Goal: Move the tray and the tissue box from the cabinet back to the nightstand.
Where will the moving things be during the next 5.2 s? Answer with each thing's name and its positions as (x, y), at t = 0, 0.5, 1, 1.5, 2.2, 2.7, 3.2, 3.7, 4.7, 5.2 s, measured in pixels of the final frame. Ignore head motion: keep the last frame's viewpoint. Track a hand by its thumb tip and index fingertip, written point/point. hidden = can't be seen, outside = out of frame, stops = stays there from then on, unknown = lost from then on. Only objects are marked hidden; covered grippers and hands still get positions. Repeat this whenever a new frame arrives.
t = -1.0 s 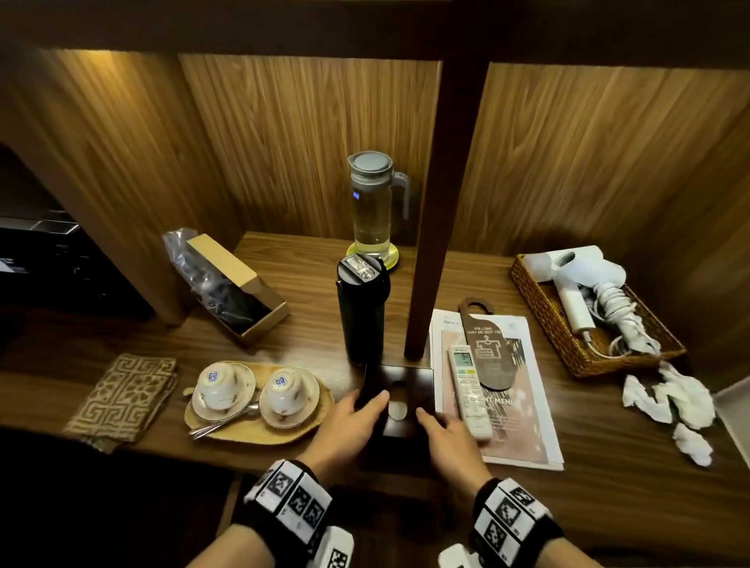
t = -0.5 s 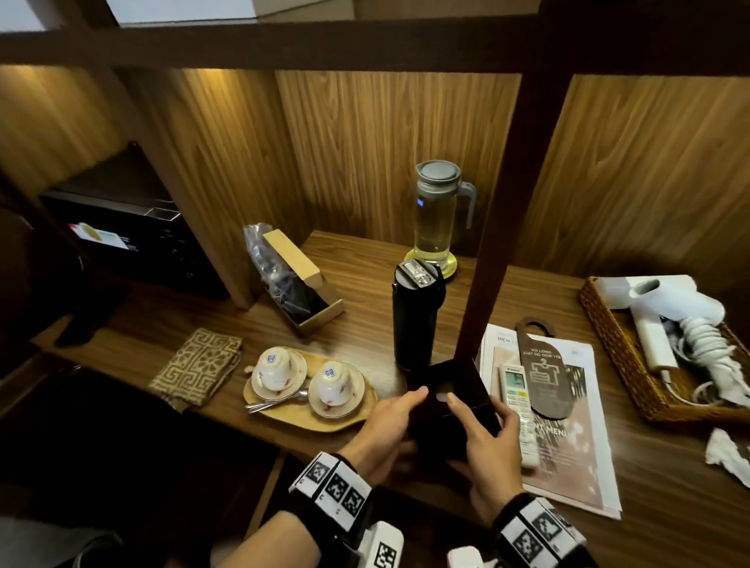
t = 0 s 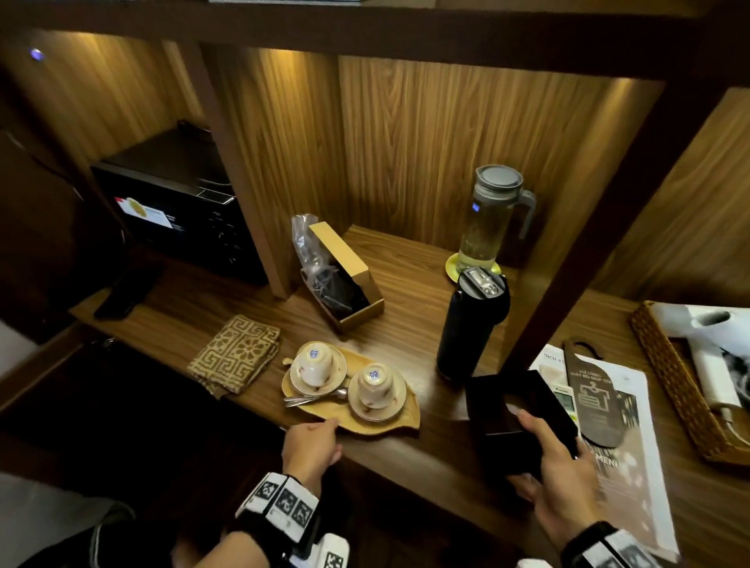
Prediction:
dark wooden tissue box: (521, 422) (535, 425) (523, 440) (530, 448) (512, 447) (451, 375) (248, 434) outside hidden hidden
leaf-shaped wooden tray with teacups and spoons: (350, 392) (349, 393) (348, 392) (348, 390) (342, 372) (262, 365) outside hidden hidden hidden
left hand: (336, 417)/(339, 430) (335, 409)/(329, 418) (333, 401)/(332, 405) (332, 406)/(327, 399) (326, 389)/(324, 379) (240, 389)/(235, 370) outside unknown
right hand: (517, 413)/(545, 418) (550, 441)/(544, 413) (529, 456)/(512, 441) (549, 445)/(531, 454) (525, 457)/(521, 457) (464, 378)/(451, 372) (252, 432)/(249, 434) unknown

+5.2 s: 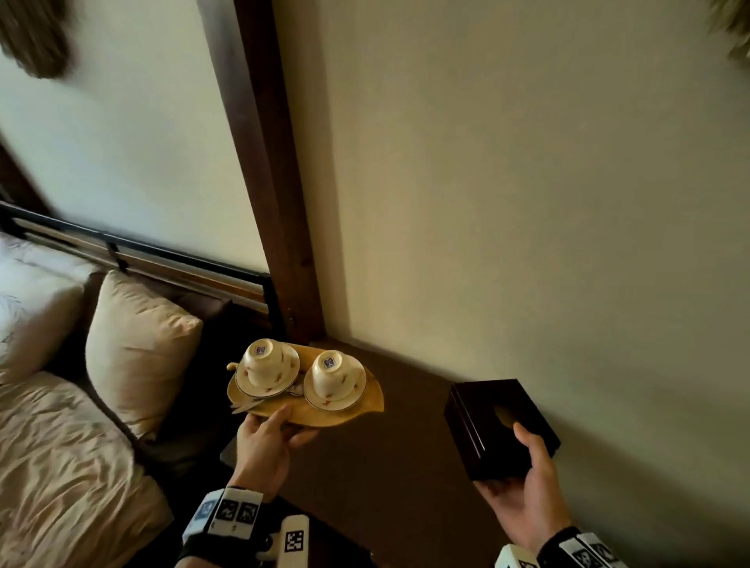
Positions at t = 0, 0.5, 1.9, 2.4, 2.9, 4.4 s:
dark wooden tissue box: (500, 427) (452, 390) (469, 395) (457, 401) (449, 392) (446, 396)
leaf-shaped wooden tray with teacups and spoons: (304, 385) (318, 357) (345, 363) stops
left hand: (287, 407)/(283, 397) (306, 369)/(305, 364) (338, 372)/(337, 374) unknown
right hand: (511, 427)/(500, 433) (445, 378)/(456, 405) (462, 385)/(476, 414) (451, 397)/(456, 420) (441, 388)/(447, 410) (441, 397)/(448, 421)

